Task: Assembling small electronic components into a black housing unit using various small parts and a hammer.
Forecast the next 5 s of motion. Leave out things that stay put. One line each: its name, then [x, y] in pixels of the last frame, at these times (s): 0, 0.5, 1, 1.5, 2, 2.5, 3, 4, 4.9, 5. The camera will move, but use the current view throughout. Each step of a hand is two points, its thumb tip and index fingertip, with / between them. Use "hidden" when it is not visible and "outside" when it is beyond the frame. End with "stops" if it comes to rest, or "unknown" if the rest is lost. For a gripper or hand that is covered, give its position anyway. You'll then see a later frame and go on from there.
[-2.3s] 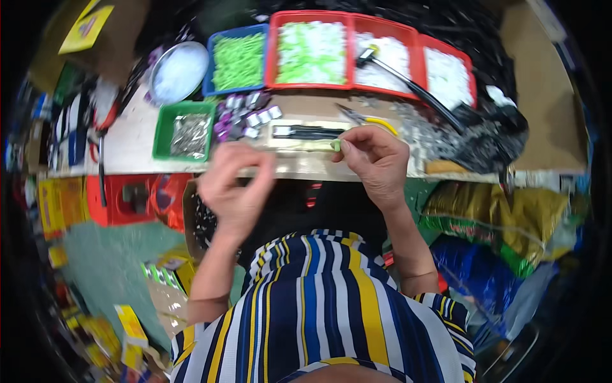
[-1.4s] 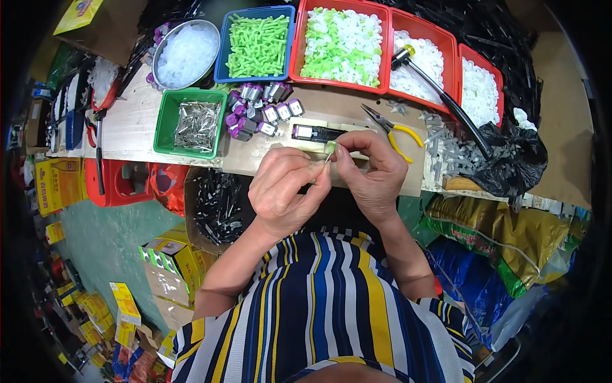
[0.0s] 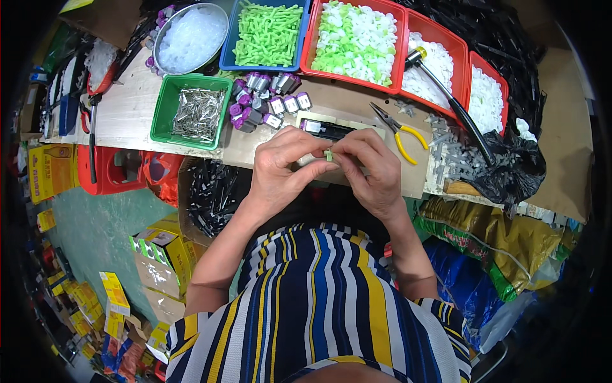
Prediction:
small green plastic part: [329, 155] [330, 137] [331, 133] stops
small white plastic part: hidden hidden hidden hidden hidden hidden [418, 78] [390, 139] stops
left hand: [329, 168]/[327, 146] [323, 159]/[324, 136] [324, 157]/[328, 136] [325, 155]/[330, 137] [325, 156]/[330, 136] [203, 113]/[201, 101] [198, 119]/[196, 116] [223, 110]/[215, 111] [343, 147]/[344, 142] [342, 147]/[343, 142]
right hand: [337, 156]/[338, 147] [340, 135]/[339, 129] [339, 132]/[340, 125] [340, 130]/[339, 123] [425, 109]/[428, 106] [410, 73]/[409, 61] [422, 83]/[420, 73] [412, 77]/[413, 70] [359, 136]/[360, 130] [359, 137]/[360, 131]

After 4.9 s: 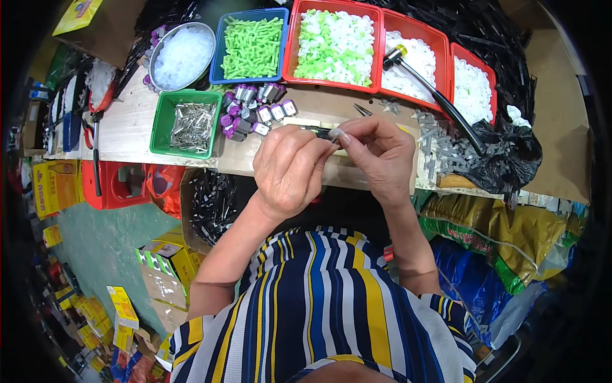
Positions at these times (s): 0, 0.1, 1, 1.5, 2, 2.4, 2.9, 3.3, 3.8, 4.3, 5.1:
small white plastic part: [335, 134] [335, 134] [329, 148] [326, 139] [323, 139] hidden hidden hidden hidden hidden hidden
small white plastic part: [377, 138] [377, 138] [377, 138] [377, 138] [377, 138] [377, 138] [377, 138] [377, 138] hidden hidden [320, 144]
thin metal pin: [335, 141] [335, 140] [326, 152] hidden hidden hidden hidden hidden hidden hidden hidden
left hand: [326, 148]/[324, 142] [325, 148]/[323, 143] [332, 158]/[323, 135] [319, 158]/[314, 126] [316, 163]/[319, 143] [312, 164]/[318, 143] [313, 157]/[318, 145] [303, 164]/[310, 149] [196, 133]/[193, 125] [190, 129]/[188, 123] [308, 161]/[306, 154]
right hand: [341, 136]/[342, 131] [341, 138]/[342, 132] [337, 152]/[338, 144] [334, 145]/[332, 137] [333, 141]/[331, 134] [332, 142]/[330, 135] [390, 139]/[388, 129] [401, 140]/[399, 131] [380, 141]/[384, 137] [375, 141]/[376, 132] [323, 146]/[325, 148]

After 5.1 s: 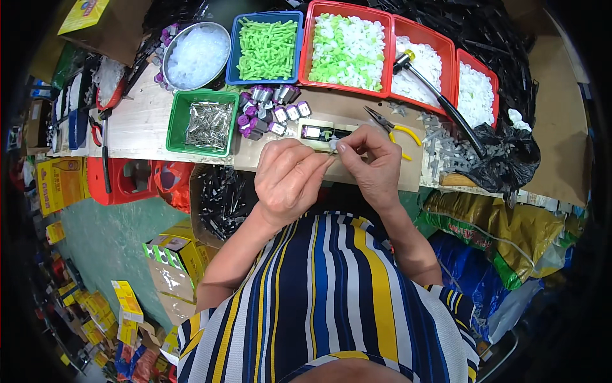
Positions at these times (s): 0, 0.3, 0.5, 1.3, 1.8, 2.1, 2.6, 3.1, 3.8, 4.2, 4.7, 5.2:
small white plastic part: [334, 145] [335, 145] [335, 145] [331, 152] [326, 152] [328, 150] [334, 152] [348, 143] [341, 142] [339, 140] [336, 138] hidden
left hand: [323, 161]/[323, 154] [325, 162]/[325, 156] [325, 161]/[325, 155] [330, 160]/[325, 140] [327, 161]/[327, 141] [328, 159]/[327, 140] [336, 164]/[333, 144] [330, 164]/[324, 137] [334, 164]/[337, 146] [333, 159]/[337, 142] [324, 161]/[335, 142] [324, 160]/[335, 142]
right hand: [337, 146]/[339, 148] [339, 147]/[341, 149] [339, 148]/[341, 150] [334, 159]/[334, 148] [334, 159]/[334, 147] [335, 159]/[336, 149] [340, 160]/[341, 150] [354, 148]/[355, 142] [351, 145]/[348, 136] [351, 142]/[349, 135] [354, 148]/[344, 132] [349, 153]/[344, 135]

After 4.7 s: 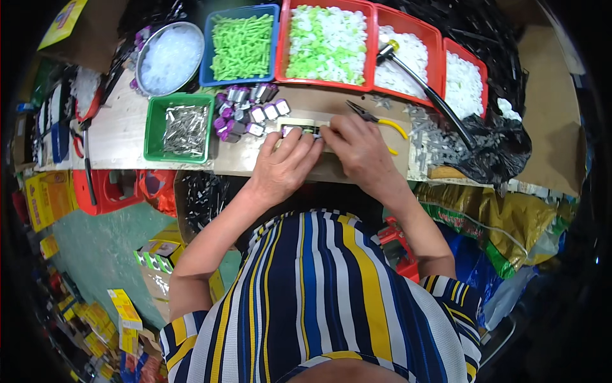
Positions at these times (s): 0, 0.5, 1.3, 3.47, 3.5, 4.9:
green plastic lever: hidden hidden hidden [287, 110] [287, 110] [318, 133]
gray plastic strip: hidden hidden hidden [322, 119] [321, 119] [338, 138]
left hand: [306, 159]/[317, 139] [306, 158]/[317, 140] [266, 101]/[266, 85] [275, 106]/[275, 99] [276, 106]/[276, 100] [313, 136]/[314, 126]
right hand: [338, 145]/[327, 128] [333, 150]/[326, 131] [399, 118]/[395, 106] [336, 129]/[334, 112] [336, 129]/[334, 113] [344, 154]/[347, 132]

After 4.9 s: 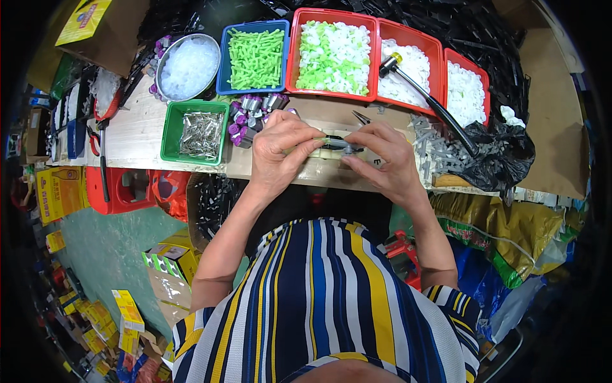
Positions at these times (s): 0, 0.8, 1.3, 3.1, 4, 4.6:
left hand: [320, 143]/[321, 134] [325, 163]/[328, 151] [325, 162]/[326, 149] unknown
right hand: [349, 161]/[352, 140] [363, 161]/[367, 143] [359, 158]/[362, 142] [360, 156]/[362, 143] [398, 37]/[402, 32] [418, 10]/[425, 9]

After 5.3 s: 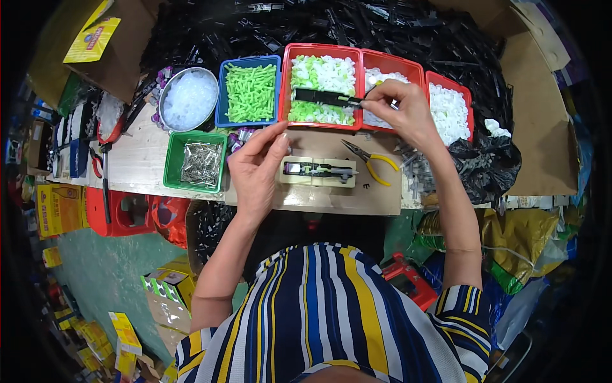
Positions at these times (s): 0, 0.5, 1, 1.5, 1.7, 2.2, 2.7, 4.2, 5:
small hammer with yellow-tipped head: [413, 127] [413, 127] [413, 127] [413, 127] [413, 127] [413, 127] [413, 127] [387, 178] [378, 191]
black plastic housing cover: [328, 98] [323, 109] stops
black plastic housing cover: hidden hidden hidden [334, 144] [324, 150] [316, 167] [316, 168] [323, 167] [318, 167]
left hand: [285, 139]/[284, 123] [265, 149]/[265, 136] [277, 150]/[275, 135] [303, 133]/[311, 123] [291, 139]/[299, 132] [256, 158]/[256, 146] [263, 164]/[261, 151] [316, 183]/[319, 166] [320, 189]/[324, 171]
right hand: [366, 106]/[371, 104] [374, 83]/[376, 77] [464, 63]/[465, 54] [337, 152]/[330, 131] [333, 164]/[325, 137] [326, 178]/[328, 160] [322, 179]/[323, 160] [390, 186]/[388, 170] [381, 196]/[375, 175]

